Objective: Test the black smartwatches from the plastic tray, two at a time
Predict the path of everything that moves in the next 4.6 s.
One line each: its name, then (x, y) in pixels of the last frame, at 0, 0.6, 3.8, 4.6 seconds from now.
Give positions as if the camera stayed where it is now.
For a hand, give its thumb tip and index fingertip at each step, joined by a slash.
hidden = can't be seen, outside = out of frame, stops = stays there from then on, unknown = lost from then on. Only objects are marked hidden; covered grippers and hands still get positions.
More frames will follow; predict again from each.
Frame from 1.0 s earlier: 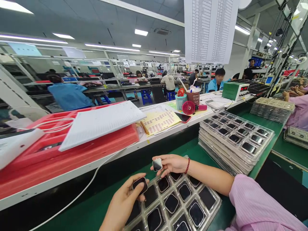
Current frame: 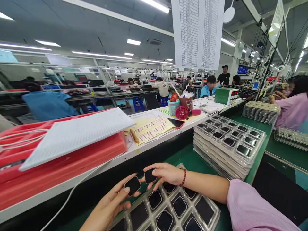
black smartwatch: (132, 186) (134, 188) (140, 196) (149, 189)
black smartwatch: (150, 175) (152, 177) (154, 179) (156, 180)
right hand: (145, 174)/(142, 171) (146, 179)/(143, 175) (144, 194)/(149, 192) (151, 183)/(151, 181)

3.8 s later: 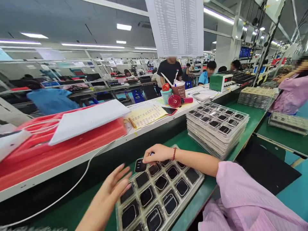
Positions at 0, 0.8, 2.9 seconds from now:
black smartwatch: (140, 166) (148, 162) (147, 168)
black smartwatch: (151, 155) (153, 156) (155, 162)
right hand: (143, 164)/(147, 164) (149, 157)/(149, 157) unknown

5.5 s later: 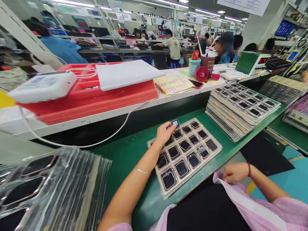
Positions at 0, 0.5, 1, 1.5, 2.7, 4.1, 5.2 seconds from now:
black smartwatch: hidden hidden (166, 125) (164, 124) (160, 120) stops
black smartwatch: (175, 124) (175, 125) (174, 119) (173, 112) (174, 118) stops
left hand: (176, 125)/(174, 129) (176, 125)/(174, 129) (170, 118)/(167, 121) (169, 119)/(164, 118) (165, 116)/(165, 117) (172, 119)/(167, 117) (167, 120)/(165, 117)
right hand: (219, 173)/(220, 172) (171, 122)/(174, 123) (170, 116)/(172, 116) (170, 109)/(171, 110) (171, 117)/(169, 118) (170, 117)/(167, 113) (174, 119)/(167, 114)

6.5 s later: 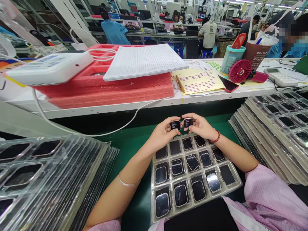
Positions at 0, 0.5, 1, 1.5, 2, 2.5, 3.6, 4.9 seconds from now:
left hand: (180, 131)/(181, 120) (182, 126)/(182, 124) (185, 126)/(181, 124) (183, 129)/(180, 119) (182, 130)/(180, 123) (180, 132)/(179, 120) (180, 131)/(179, 120) (178, 137)/(179, 120)

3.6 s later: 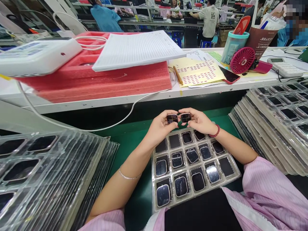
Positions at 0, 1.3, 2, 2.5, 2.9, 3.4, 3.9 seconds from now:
black smartwatch: (172, 119) (172, 120) (174, 118) (175, 122) (178, 121) (177, 122) (179, 118)
left hand: (179, 125)/(178, 113) (177, 131)/(178, 113) (177, 120)/(177, 109) (180, 130)/(180, 110) (182, 130)/(181, 110) (181, 132)/(181, 113) (180, 124)/(179, 113)

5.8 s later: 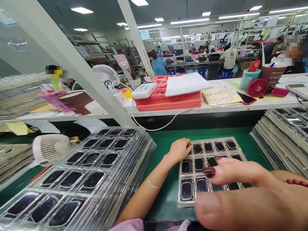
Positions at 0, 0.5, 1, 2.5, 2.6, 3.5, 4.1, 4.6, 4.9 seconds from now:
black smartwatch: (188, 148) (188, 150) (196, 148) hidden hidden hidden hidden (188, 150) (188, 150)
black smartwatch: (208, 147) (208, 147) (208, 147) (206, 146) (206, 146) (206, 146) (204, 129) (203, 127) (205, 126)
black smartwatch: (219, 146) (219, 146) (219, 146) (217, 146) (216, 140) (239, 122) (215, 128) (213, 124) (213, 124)
left hand: (191, 146)/(191, 146) (190, 145)/(190, 147) (194, 144)/(196, 144) (206, 148)/(204, 146) (205, 148)/(203, 146) (206, 147)/(204, 146) (209, 129)/(206, 128) (206, 130)/(205, 122) (205, 125)/(204, 120)

